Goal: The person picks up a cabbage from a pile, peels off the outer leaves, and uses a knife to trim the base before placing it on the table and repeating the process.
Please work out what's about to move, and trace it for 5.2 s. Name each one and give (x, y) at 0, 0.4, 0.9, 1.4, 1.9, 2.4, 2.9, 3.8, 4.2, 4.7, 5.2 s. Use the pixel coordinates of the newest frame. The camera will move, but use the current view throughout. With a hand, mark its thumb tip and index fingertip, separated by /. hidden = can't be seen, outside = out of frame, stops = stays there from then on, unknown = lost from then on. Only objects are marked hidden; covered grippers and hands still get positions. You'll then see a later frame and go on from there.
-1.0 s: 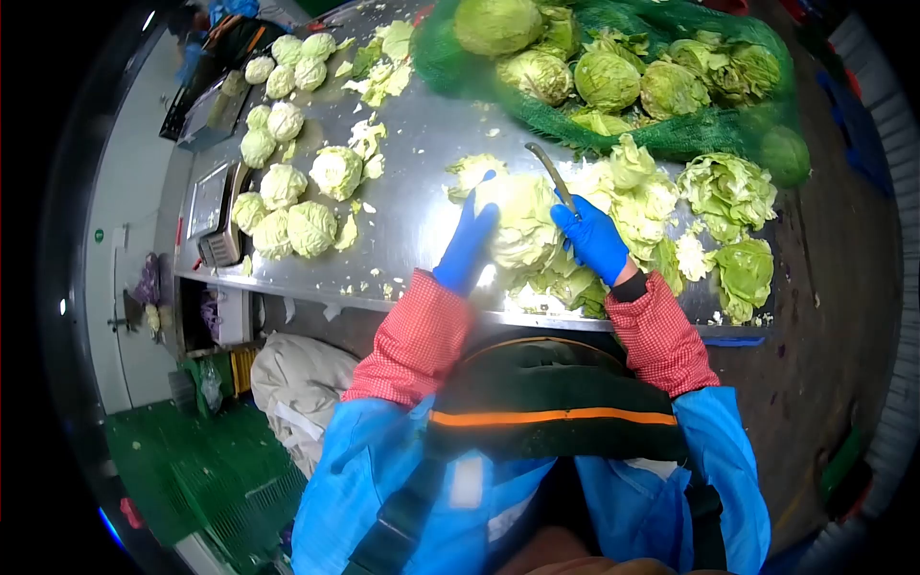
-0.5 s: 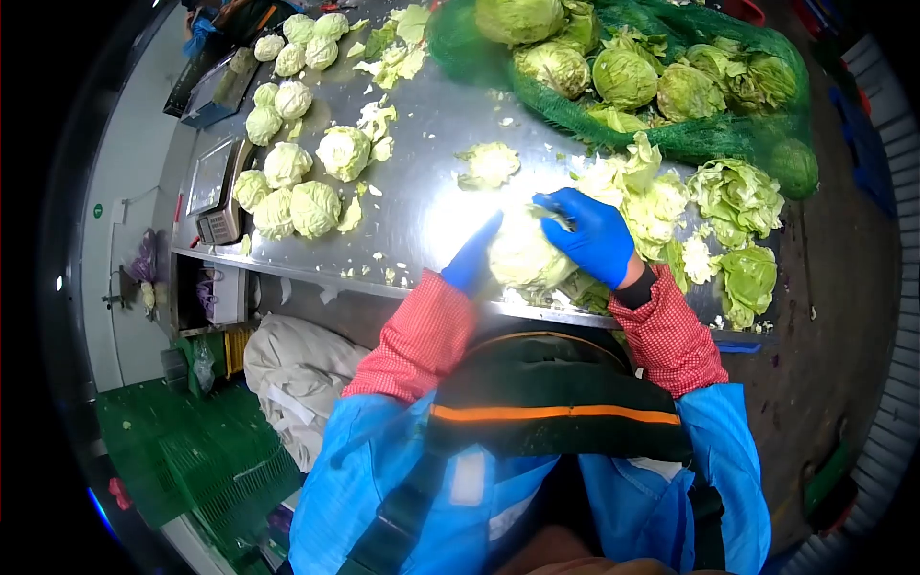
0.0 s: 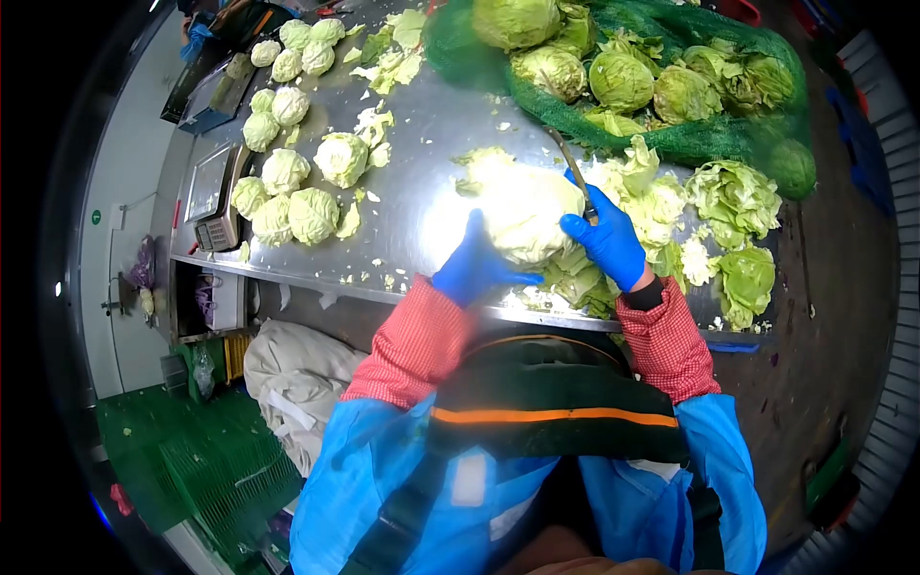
pale green cabbage: (526, 213) (486, 226) (522, 209) (556, 200) (535, 206) (492, 199) (492, 202) (452, 230) (361, 227) (363, 219) (363, 219)
small knife: (575, 172) (523, 193) (544, 197) (568, 184) (592, 173) (615, 162) (594, 204) hidden hidden hidden hidden
pile of loose cabbage leaves: (621, 230) (621, 230) (621, 230) (621, 230) (621, 230) (621, 230) (621, 230) (621, 230) (621, 230) (688, 226) (815, 250)
pale cabbage leaf piece: (484, 168) (484, 168) (484, 168) (484, 168) (484, 168) (484, 168) (484, 168) (484, 168) (484, 168) (597, 155) hidden
ruffled clump of cabbage leaves: (733, 200) (733, 200) (733, 200) (733, 200) (733, 200) (733, 200) (733, 200) (733, 200) (733, 200) (733, 200) (762, 184)
green outer cabbage leaf: (745, 285) (745, 285) (745, 285) (745, 285) (745, 285) (745, 285) (745, 285) (745, 285) (745, 285) (745, 285) (799, 282)
left hand: (474, 199)/(524, 201) (486, 239)/(456, 190) (546, 231)/(496, 177) (570, 224)/(527, 165) (545, 238)/(515, 177) (441, 195)/(483, 181) (443, 196)/(485, 183) (476, 213)/(491, 205) (359, 241)/(387, 226) (626, 196)/(598, 149) (768, 280)/(765, 229)
right hand: (556, 223)/(571, 178) (524, 222)/(527, 206) (565, 222)/(570, 222) (598, 205)/(599, 201) (560, 183)/(567, 177) (610, 184)/(618, 177) (578, 204)/(586, 197) (515, 219)/(529, 177) (500, 281)/(506, 253) (559, 294)/(557, 279) (694, 293)/(693, 275)

